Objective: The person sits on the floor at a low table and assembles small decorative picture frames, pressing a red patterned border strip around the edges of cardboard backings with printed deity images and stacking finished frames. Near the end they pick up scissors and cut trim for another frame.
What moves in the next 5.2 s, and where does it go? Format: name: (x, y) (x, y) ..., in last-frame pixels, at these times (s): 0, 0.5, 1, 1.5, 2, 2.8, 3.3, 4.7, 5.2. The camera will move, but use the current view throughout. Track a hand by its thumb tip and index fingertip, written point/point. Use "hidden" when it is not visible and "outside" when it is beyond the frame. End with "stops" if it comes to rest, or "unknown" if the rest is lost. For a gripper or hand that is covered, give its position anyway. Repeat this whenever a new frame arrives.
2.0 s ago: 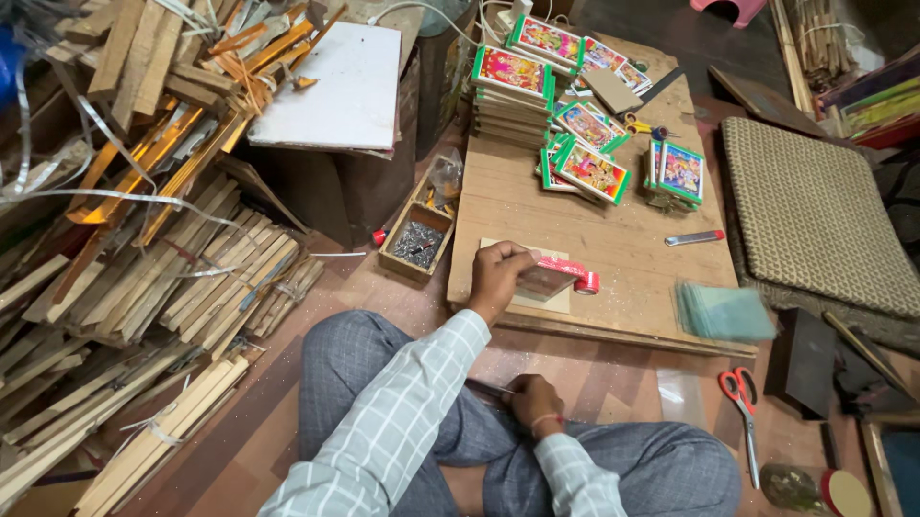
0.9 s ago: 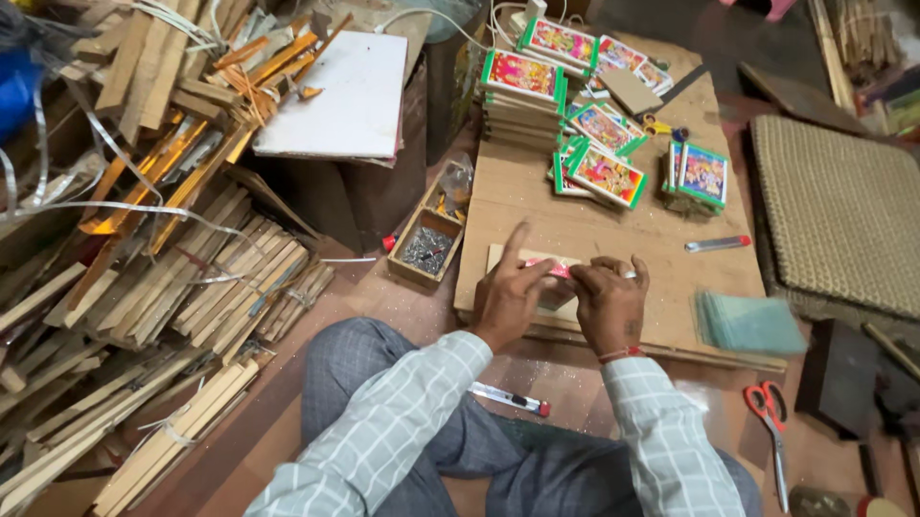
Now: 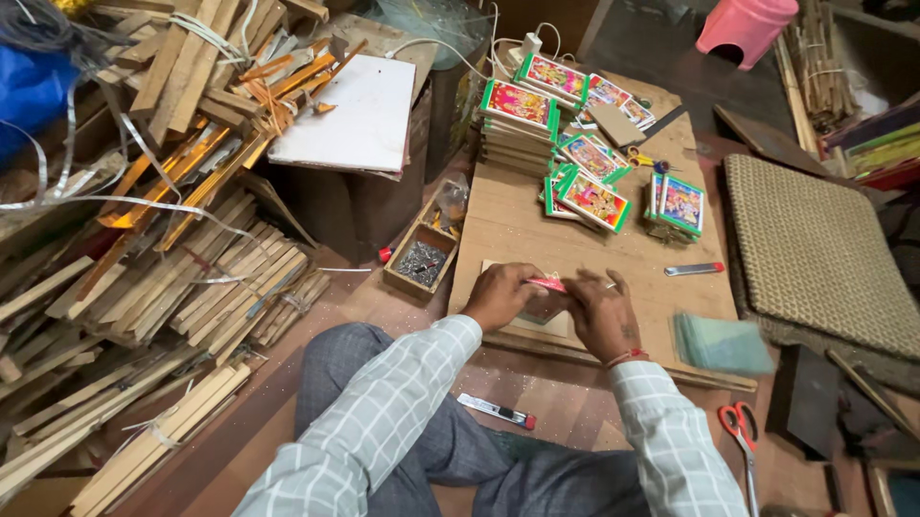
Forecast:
red-bordered deity picture frame: (546, 297) (547, 292) (546, 294) (545, 294) (548, 300) (539, 300) (546, 307) (524, 328) (521, 332)
small red tape roll: hidden (585, 307) (585, 309) (585, 303) (589, 308) hidden hidden (533, 382) (464, 351)
left hand: (543, 289)/(541, 272) (536, 291)/(552, 269) (528, 290)/(557, 273) (537, 296)/(558, 279) (527, 292)/(547, 251) (537, 294)/(543, 264) (531, 297)/(552, 286) (526, 405)/(533, 387) (477, 357)/(461, 352)
right hand: (567, 300)/(569, 279) (508, 330)/(522, 329) (507, 340)/(520, 331) (499, 352)/(517, 336) (531, 330)/(535, 313) (552, 301)/(552, 289) (562, 302)/(562, 296) (548, 355)/(545, 357) (544, 356)/(548, 363)

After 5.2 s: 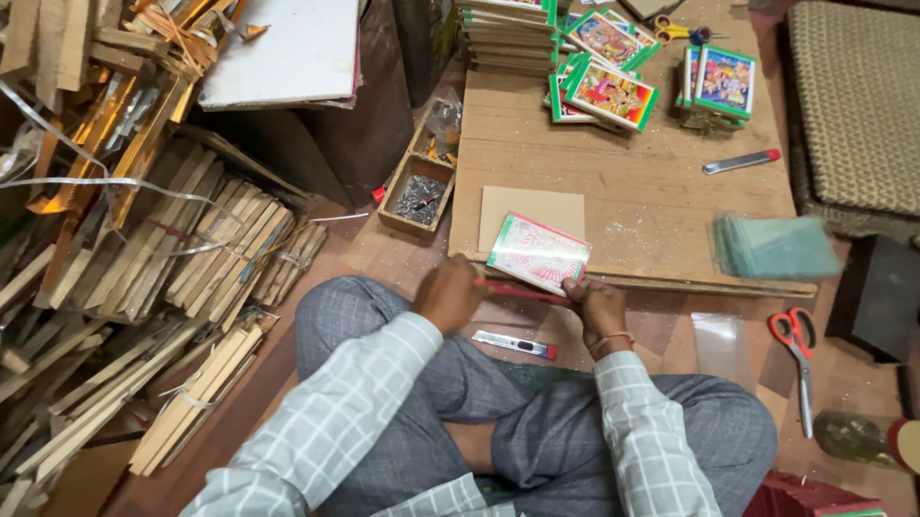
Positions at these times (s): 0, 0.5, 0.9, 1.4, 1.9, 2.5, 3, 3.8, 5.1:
red-bordered deity picture frame: (539, 256) (539, 253) (539, 257) (541, 258) (540, 257) (540, 258) (539, 260) (547, 260) (530, 222)
left hand: (490, 289)/(473, 286) (488, 275)/(474, 266) (493, 277)/(486, 270) (497, 277)/(490, 276) (498, 276)/(491, 278) (497, 276)/(489, 279) (496, 284)/(490, 285) (504, 285)/(501, 286) (511, 206)/(508, 203)
right hand: (566, 279)/(570, 286) (583, 275)/(577, 279) (576, 300)/(583, 286) (584, 293)/(590, 286) (584, 293)/(589, 284) (583, 293)/(588, 284) (590, 289)/(593, 278) (529, 284)/(601, 279) (562, 238)/(565, 231)

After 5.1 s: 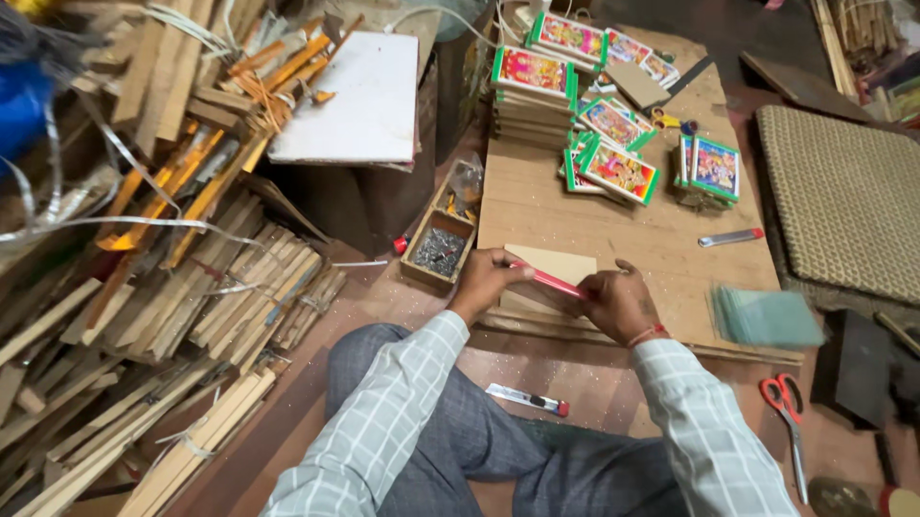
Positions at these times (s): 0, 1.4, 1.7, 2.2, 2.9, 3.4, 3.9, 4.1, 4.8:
red-bordered deity picture frame: (548, 284) (536, 294) (529, 288) (536, 287) (558, 303) (560, 303) (548, 293) (525, 286) (553, 274)
small red tape roll: hidden (611, 312) (613, 306) (610, 307) (587, 306) (571, 297) hidden hidden hidden
left hand: (532, 269)/(528, 265) (520, 270)/(519, 274) (510, 256)/(509, 255) (524, 275)/(526, 271) (565, 305)/(581, 289) (568, 298)/(569, 290) (541, 283)/(538, 269) (505, 266)/(503, 257) (559, 243)/(568, 233)
right hand: (577, 302)/(579, 295) (559, 303)/(550, 281) (555, 289)/(548, 277) (552, 289)/(546, 274) (602, 304)/(599, 295) (583, 291)/(584, 282) (575, 279)/(598, 264) (565, 285)/(560, 271) (556, 294)/(554, 289)

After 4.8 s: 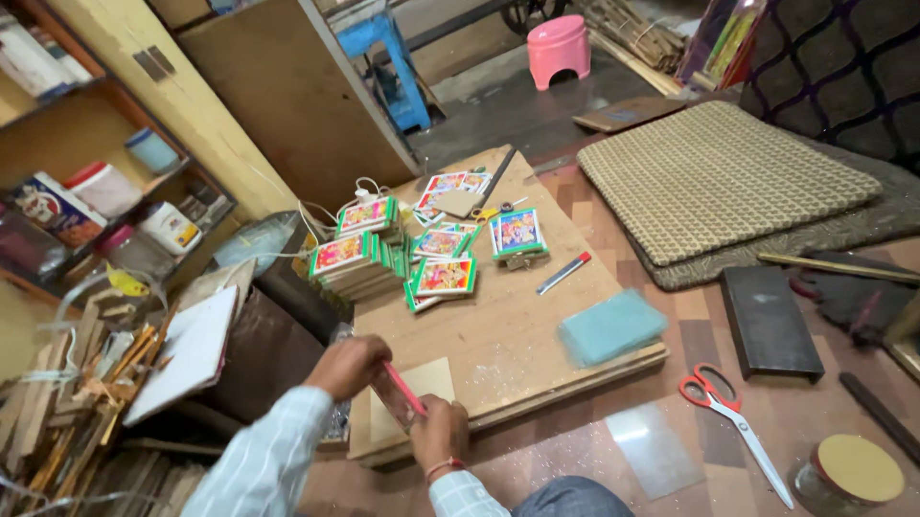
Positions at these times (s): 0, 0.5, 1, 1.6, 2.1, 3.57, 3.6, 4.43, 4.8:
red-bordered deity picture frame: (398, 395) (415, 415) (408, 417) (417, 420) (429, 422) stops
left hand: (385, 368)/(390, 355) (434, 364)/(437, 337) (435, 493)/(419, 472) (459, 489)/(454, 483) (419, 477)/(406, 482) (426, 469)/(425, 472) (426, 469)/(425, 473) (432, 470)/(431, 476) (439, 470)/(442, 475)
right hand: (412, 410)/(413, 406) (422, 408)/(435, 420) (444, 401)/(432, 411) (450, 433)/(458, 440) (470, 435)/(479, 442) (483, 458)/(485, 452) (483, 458)/(485, 452) (489, 455)/(488, 439) (463, 455)/(486, 429)

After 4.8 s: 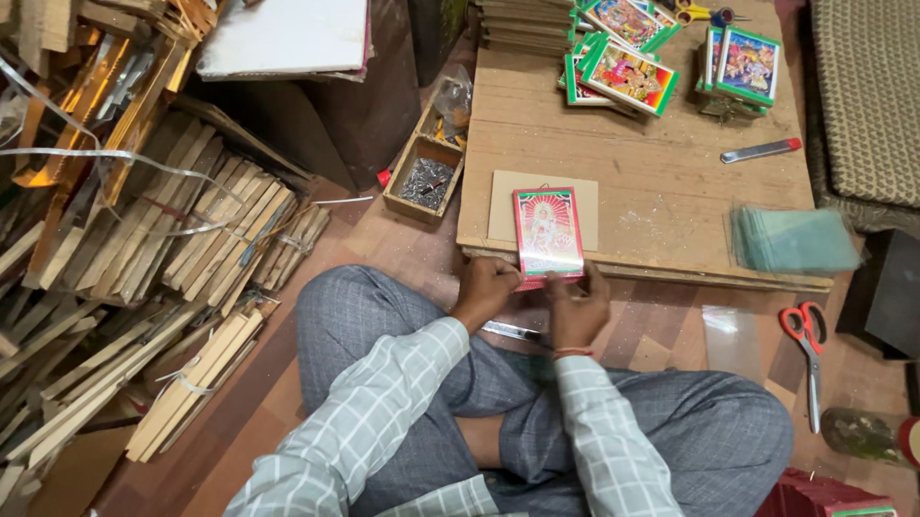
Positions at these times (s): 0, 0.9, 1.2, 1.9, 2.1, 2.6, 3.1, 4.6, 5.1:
red-bordered deity picture frame: (548, 234) (558, 231) (558, 231) (558, 231) (558, 231) (558, 231) (558, 231) (641, 239) (635, 242)
silver and black utility knife with red cap: (519, 333) (510, 329) (526, 333) (549, 314) (549, 310) (546, 308) (525, 340) (553, 334) (553, 334)
left hand: (520, 276)/(517, 281) (529, 273)/(530, 278) (533, 271)/(531, 277) (535, 272)/(536, 276) (535, 273)/(535, 278) (538, 272)/(539, 275) (521, 254)/(518, 241) (569, 221)/(562, 204) (548, 236)/(545, 228)
right hand: (553, 275)/(584, 262) (524, 328)/(527, 319) (530, 335)/(539, 330) (550, 330)/(558, 297) (548, 326)/(555, 293) (546, 323)/(548, 286) (546, 329)/(550, 312) (670, 283)/(675, 277) (687, 269)/(688, 254)

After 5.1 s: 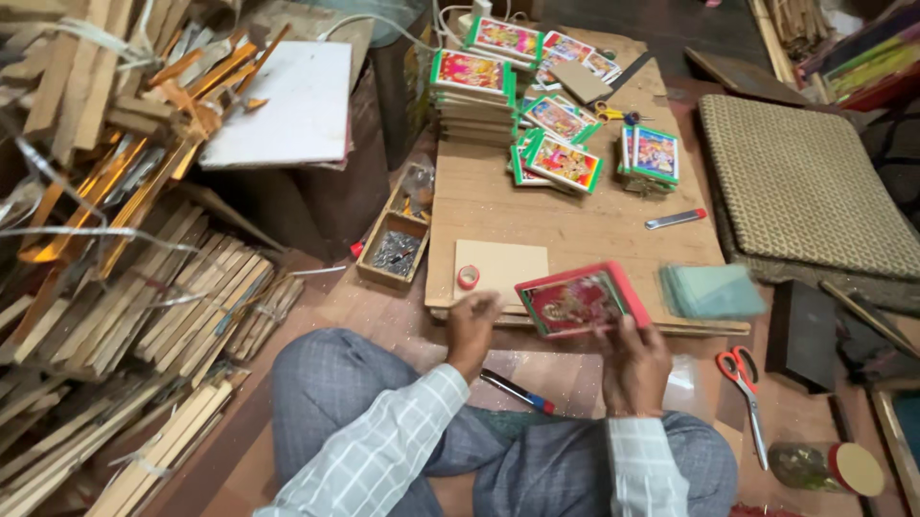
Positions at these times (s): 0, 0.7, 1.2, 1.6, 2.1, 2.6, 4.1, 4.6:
red-bordered deity picture frame: (581, 300) (543, 288) (545, 293) (547, 298) (539, 294) (539, 293) (513, 343) (500, 366)
left hand: (506, 299)/(503, 292) (529, 269)/(530, 269) (534, 268)/(531, 277) (538, 277)/(531, 280) (536, 271)/(532, 277) (529, 287)/(536, 272) (516, 312)/(514, 317) (516, 309)/(518, 309)
right hand: (626, 321)/(626, 308) (577, 280)/(575, 277) (578, 286)/(578, 283) (576, 290)/(576, 286) (557, 298)/(552, 281) (553, 290)/(555, 280) (513, 358)/(516, 348) (504, 358)/(494, 353)

